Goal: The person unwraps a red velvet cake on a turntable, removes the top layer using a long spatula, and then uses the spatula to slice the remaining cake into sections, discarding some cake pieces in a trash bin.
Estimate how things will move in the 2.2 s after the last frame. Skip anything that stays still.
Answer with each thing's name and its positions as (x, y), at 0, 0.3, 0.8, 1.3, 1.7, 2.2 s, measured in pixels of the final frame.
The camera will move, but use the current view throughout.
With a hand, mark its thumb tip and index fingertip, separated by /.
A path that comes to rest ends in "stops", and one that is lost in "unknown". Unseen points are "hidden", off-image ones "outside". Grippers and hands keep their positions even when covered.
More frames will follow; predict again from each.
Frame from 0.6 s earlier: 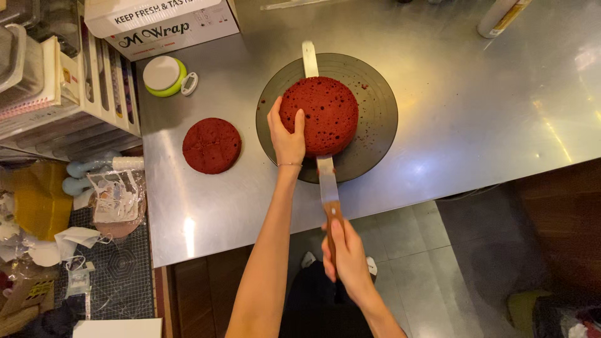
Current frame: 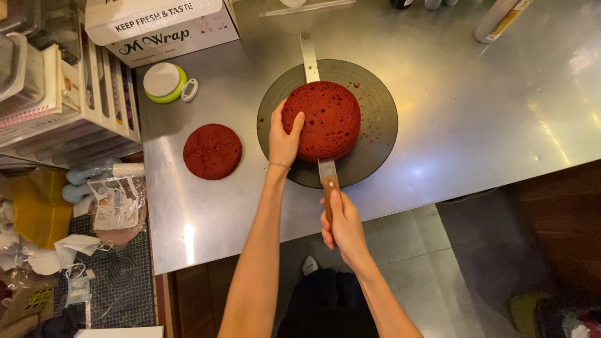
thick round red velvet cake: (322, 120) (324, 119) (329, 120) (315, 143) (318, 142) (241, 107)
long metal spatula with wooden handle: (326, 164) (324, 164) (396, 75) (421, 112) (407, 109) (410, 110)
left hand: (301, 114)/(287, 98) (301, 113)/(284, 99) (300, 114)/(280, 105) (299, 127)/(266, 135) (306, 134)/(278, 137) (212, 113)/(221, 111)
right hand: (336, 191)/(321, 204) (333, 194)/(322, 206) (415, 154)/(423, 151) (459, 152)/(468, 139) (448, 145)/(458, 132) (440, 150)/(452, 139)

